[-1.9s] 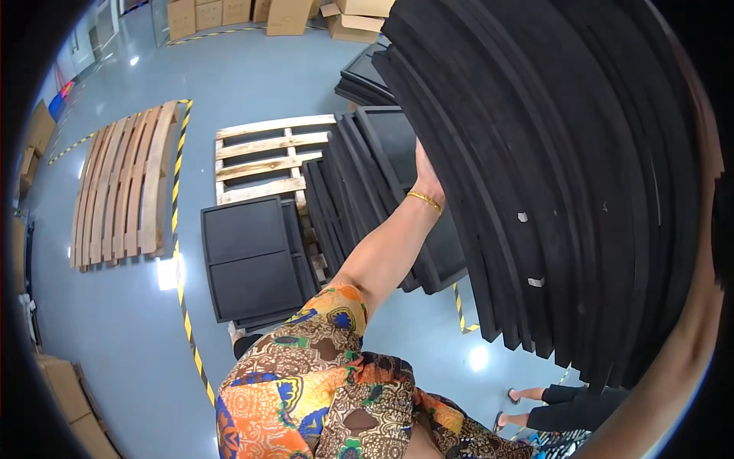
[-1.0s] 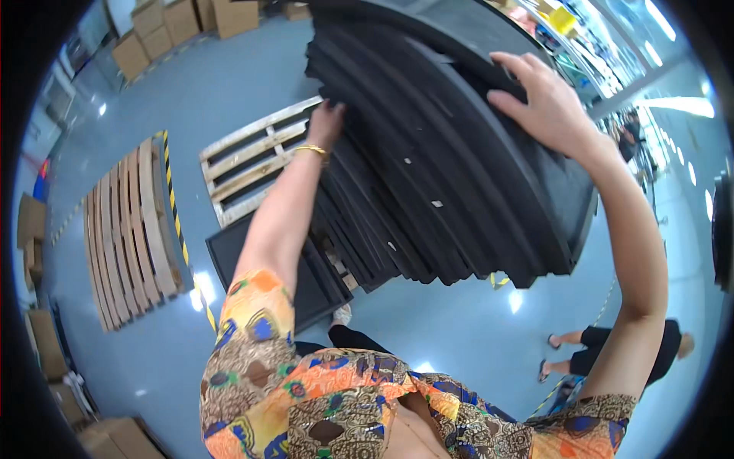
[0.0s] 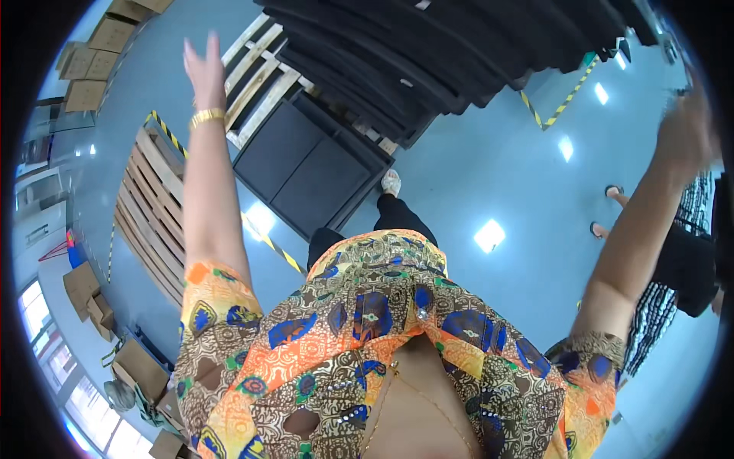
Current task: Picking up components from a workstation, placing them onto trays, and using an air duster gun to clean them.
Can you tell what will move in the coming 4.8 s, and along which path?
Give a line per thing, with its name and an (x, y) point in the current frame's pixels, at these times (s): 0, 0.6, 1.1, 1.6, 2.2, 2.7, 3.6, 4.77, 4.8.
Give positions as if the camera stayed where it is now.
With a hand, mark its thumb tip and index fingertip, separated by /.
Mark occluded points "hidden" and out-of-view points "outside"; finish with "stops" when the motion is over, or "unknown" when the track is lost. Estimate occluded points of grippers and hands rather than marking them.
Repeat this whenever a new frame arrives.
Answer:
black tray with divider: (298, 166) (301, 170) (311, 167) (324, 162) (324, 149) (391, 124) hidden hidden hidden
left hand: (215, 34)/(188, 40) (280, 218)/(272, 227) (298, 219)/(292, 219) (299, 218)/(300, 219) (320, 200)/(304, 188) (448, 180)/(445, 168) (579, 73)/(574, 62) (589, 48)/(580, 45) (589, 51)/(582, 49)

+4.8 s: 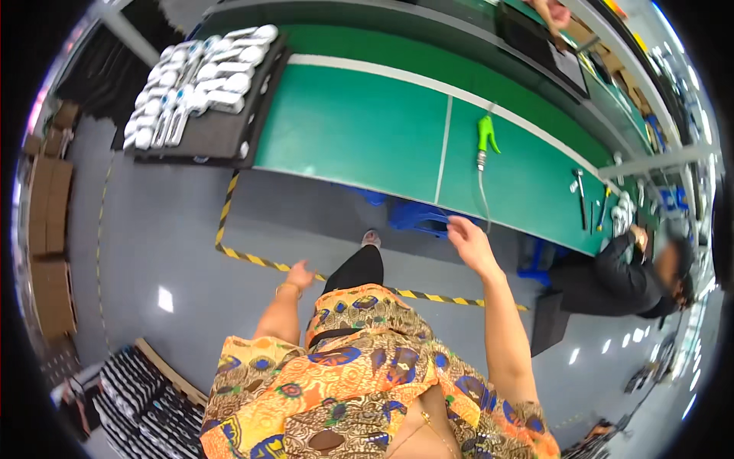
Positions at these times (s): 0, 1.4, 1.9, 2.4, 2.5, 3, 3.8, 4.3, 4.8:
green air duster gun: (485, 135) (506, 150) (483, 105) (489, 107) (484, 110) (478, 126) (492, 109) (503, 127) (471, 114)
white handheld fan: (216, 102) (210, 88) (289, 48) (418, 99) (419, 100) (411, 113) (433, 68) (571, 103) (571, 103)
left hand: (310, 274)/(305, 263) (235, 96)/(206, 103) (260, 111)/(263, 111) (357, 143)/(371, 141) (359, 144)/(370, 141) (356, 152)/(365, 152) (390, 115)/(387, 120) (464, 62)/(448, 42) (233, 91)/(235, 86)
right hand: (452, 232)/(452, 219) (507, 173)/(510, 161) (481, 149)/(472, 143) (473, 159)/(464, 158) (469, 163)/(460, 161) (469, 180)/(461, 178) (481, 170)/(469, 167) (497, 175)/(491, 173) (478, 170)/(470, 165)

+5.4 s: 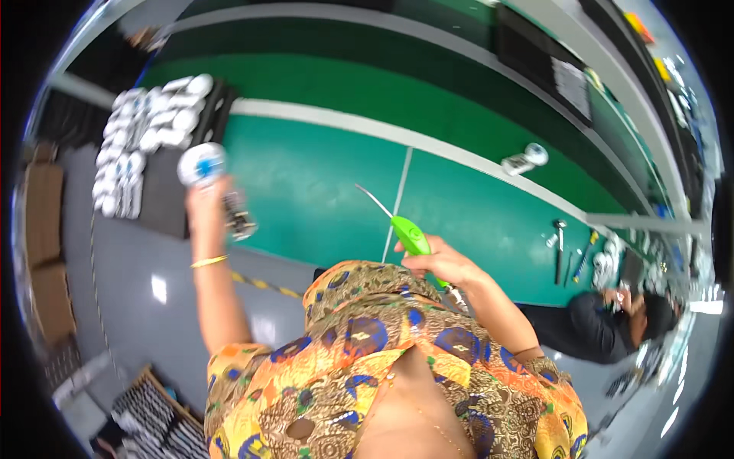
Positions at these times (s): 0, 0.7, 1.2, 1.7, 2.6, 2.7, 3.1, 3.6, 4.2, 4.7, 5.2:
green air duster gun: (411, 236) (375, 240) (387, 264) (380, 264) (422, 229) (411, 230) (391, 229) (341, 226) (323, 185) (325, 161) (335, 216)
white handheld fan: (216, 187) (303, 233) (303, 225) (309, 222) (441, 71) stops
white handheld fan: (164, 138) (164, 138) (164, 138) (164, 138) (164, 138) (164, 138) (151, 149) (187, 184) (241, 206) (241, 201) (250, 193)
left hand: (226, 178)/(224, 178) (311, 225)/(297, 213) (311, 216)/(308, 204) (312, 210)/(314, 203) (375, 73)/(362, 45) (288, 91)/(284, 67) (164, 135)/(143, 151) (180, 183)/(187, 173) (230, 207)/(253, 195) (232, 203)/(256, 192) (241, 198)/(266, 193)
right hand: (404, 264)/(398, 251) (381, 276)/(378, 261) (393, 291)/(388, 278) (391, 292)/(383, 278) (412, 254)/(410, 240) (406, 252)/(403, 239) (386, 257)/(383, 242) (344, 260)/(335, 240) (332, 223)/(330, 214) (335, 190)/(334, 188) (351, 237)/(348, 232)

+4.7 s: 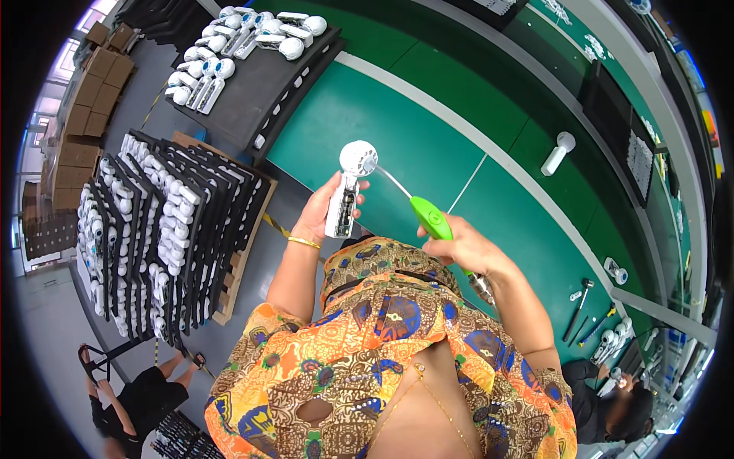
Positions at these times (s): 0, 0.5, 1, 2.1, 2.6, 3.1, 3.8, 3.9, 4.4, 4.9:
green air duster gun: (431, 218) (412, 248) (475, 237) (445, 216) (425, 200) (432, 220) (433, 242) (428, 258) (473, 225) (472, 225)
white handheld fan: (350, 187) (357, 175) (439, 120) (552, 150) stops
white handheld fan: (281, 45) (281, 45) (281, 45) (276, 71) (333, 152) (351, 196) (362, 193) (365, 192) (417, 139) (481, 103)
left hand: (336, 173)/(360, 172) (342, 164)/(364, 171) (443, 140)/(443, 130) (271, 71)/(276, 68) (332, 152)/(326, 136) (353, 190)/(345, 181) (366, 184)/(364, 178) (369, 184)/(369, 178) (423, 149)/(417, 132) (379, 42)/(389, 29)
right hand: (426, 250)/(424, 236) (414, 274)/(413, 261) (461, 260)/(461, 249) (436, 240)/(436, 225) (423, 231)/(415, 215) (432, 250)/(427, 236) (438, 271)/(434, 256) (436, 281)/(428, 264) (467, 248)/(462, 236) (465, 244)/(462, 234)

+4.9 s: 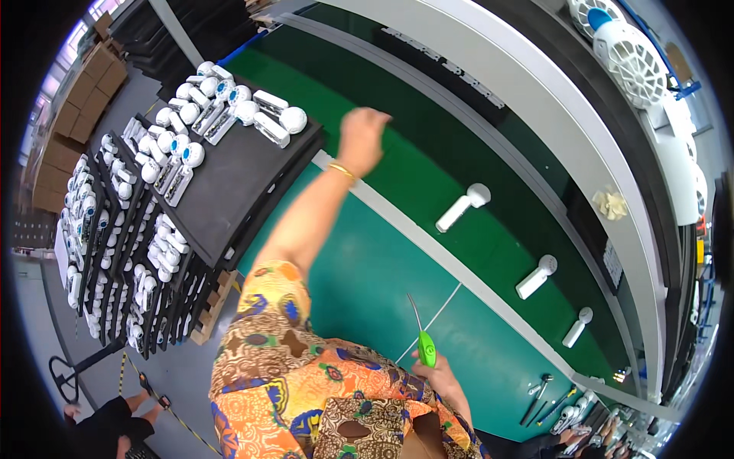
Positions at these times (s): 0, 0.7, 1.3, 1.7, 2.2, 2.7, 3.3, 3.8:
green air duster gun: (427, 349) (411, 338) (366, 350) (365, 352) (359, 361) (399, 343) (392, 360) (403, 349)
white handheld fan: (262, 123) (251, 179) (284, 322) (288, 330) (290, 325) (318, 292) (535, 313) (535, 313)
left hand: (373, 132)/(386, 119) (259, 171)/(259, 158) (282, 291)/(304, 291) (281, 295)/(310, 296) (283, 284)/(312, 287) (332, 271)/(334, 257) (387, 148)/(388, 115) (270, 86)/(281, 68)
right hand: (413, 368)/(415, 355) (401, 361)/(399, 344) (363, 378)/(361, 361) (365, 381)/(361, 365) (365, 386)/(361, 371) (384, 371)/(382, 356) (375, 381)/(377, 365) (383, 368)/(388, 349)

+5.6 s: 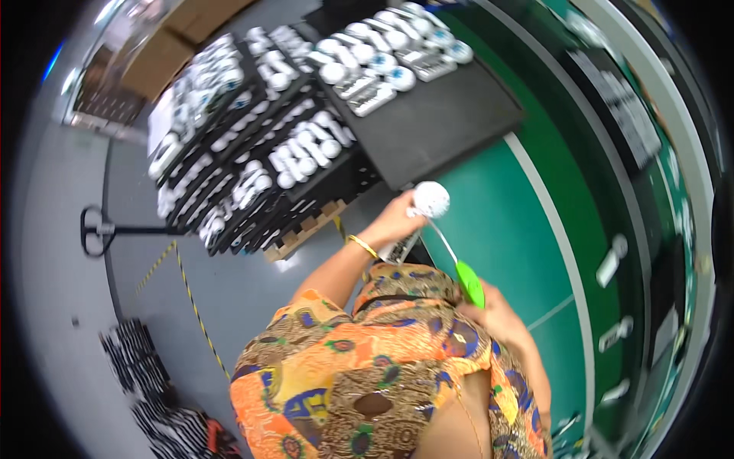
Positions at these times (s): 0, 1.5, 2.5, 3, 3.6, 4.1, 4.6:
green air duster gun: (469, 283) (523, 294) (466, 231) (466, 232) (476, 232) (459, 250) (499, 263)
white handheld fan: (417, 220) (565, 115) stops
white handheld fan: (385, 90) (385, 90) (428, 124) (434, 168) (435, 171) (442, 176) (486, 177)
left hand: (424, 221)/(426, 201) (562, 166)/(573, 149) (447, 134)/(429, 116) (444, 174)/(433, 155) (446, 180)/(438, 153) (454, 184)/(452, 160) (493, 186)/(492, 165)
right hand: (457, 306)/(458, 291) (504, 308)/(508, 297) (452, 250)/(462, 235) (453, 252)/(460, 240) (463, 254)/(469, 244) (449, 277)/(454, 265) (481, 281)/(481, 271)

